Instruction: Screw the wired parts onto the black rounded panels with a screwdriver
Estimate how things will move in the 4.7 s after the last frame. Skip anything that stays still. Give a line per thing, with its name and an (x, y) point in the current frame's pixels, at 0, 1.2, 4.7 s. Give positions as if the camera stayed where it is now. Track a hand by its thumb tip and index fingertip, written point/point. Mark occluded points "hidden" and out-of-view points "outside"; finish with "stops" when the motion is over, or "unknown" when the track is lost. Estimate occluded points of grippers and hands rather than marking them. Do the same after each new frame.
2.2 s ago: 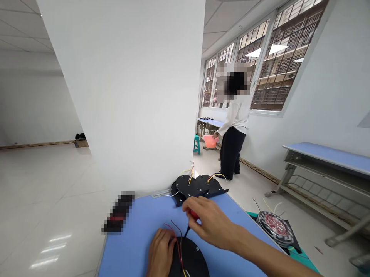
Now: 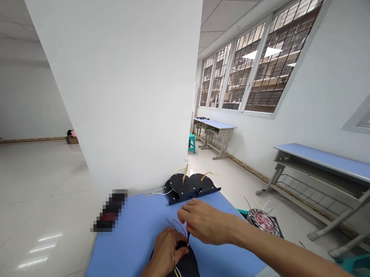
left hand: (183, 249)/(188, 245) (186, 241)/(187, 248) unknown
right hand: (186, 226)/(184, 225) (187, 229)/(180, 228) (139, 258)/(135, 252)

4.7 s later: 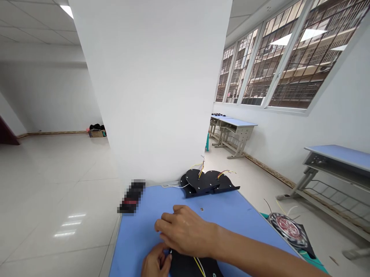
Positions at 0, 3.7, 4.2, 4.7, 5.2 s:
red-handled screwdriver: hidden (225, 239) (226, 248) (222, 252) (225, 249)
right hand: (164, 238)/(159, 233) (225, 243)/(218, 249) (229, 250)/(220, 251) (227, 254)/(217, 254) (230, 249)/(221, 251)

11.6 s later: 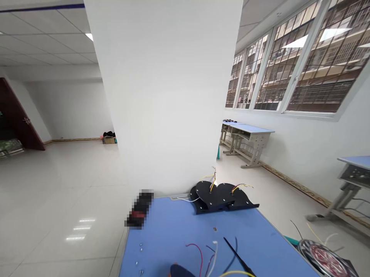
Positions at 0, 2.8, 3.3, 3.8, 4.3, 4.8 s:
red-handled screwdriver: (242, 262) (242, 262) (242, 262) (218, 243) (199, 228) (191, 228)
black rounded panel with wires: (210, 196) (210, 196) (207, 217) (199, 261) stops

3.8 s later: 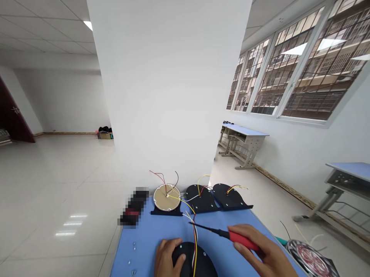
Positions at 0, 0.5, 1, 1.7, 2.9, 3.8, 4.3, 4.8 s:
red-handled screwdriver: (214, 242) (195, 228) (187, 228) (181, 230) (179, 228) (212, 228) (211, 229) (207, 234)
black rounded panel with wires: (194, 262) (194, 262) (194, 262) (194, 263) (195, 263) (190, 269) (196, 269) (202, 274)
left hand: (179, 256)/(183, 241) (180, 256)/(183, 241) (180, 256)/(185, 243) (179, 258)/(183, 242) (177, 247)/(183, 246) (139, 256)/(140, 255) (179, 263)/(183, 262) (197, 264)/(203, 251)

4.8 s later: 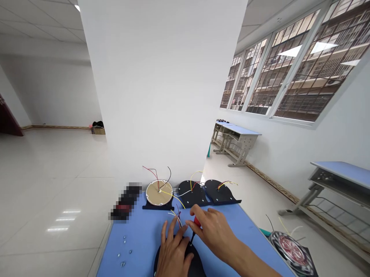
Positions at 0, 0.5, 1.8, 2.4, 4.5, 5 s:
red-handled screwdriver: (195, 226) (196, 227) (199, 229) (202, 230) (159, 256) (154, 259)
black rounded panel with wires: (188, 263) (190, 262) (191, 264) (177, 266) hidden outside
left hand: (186, 254)/(192, 242) (184, 255)/(193, 243) (186, 242)/(193, 241) (146, 242)/(150, 244) unknown
right hand: (190, 218)/(189, 218) (195, 221)/(186, 221) (202, 228)/(190, 226) (205, 226)/(199, 231) (152, 256)/(147, 257) (153, 260)/(140, 262)

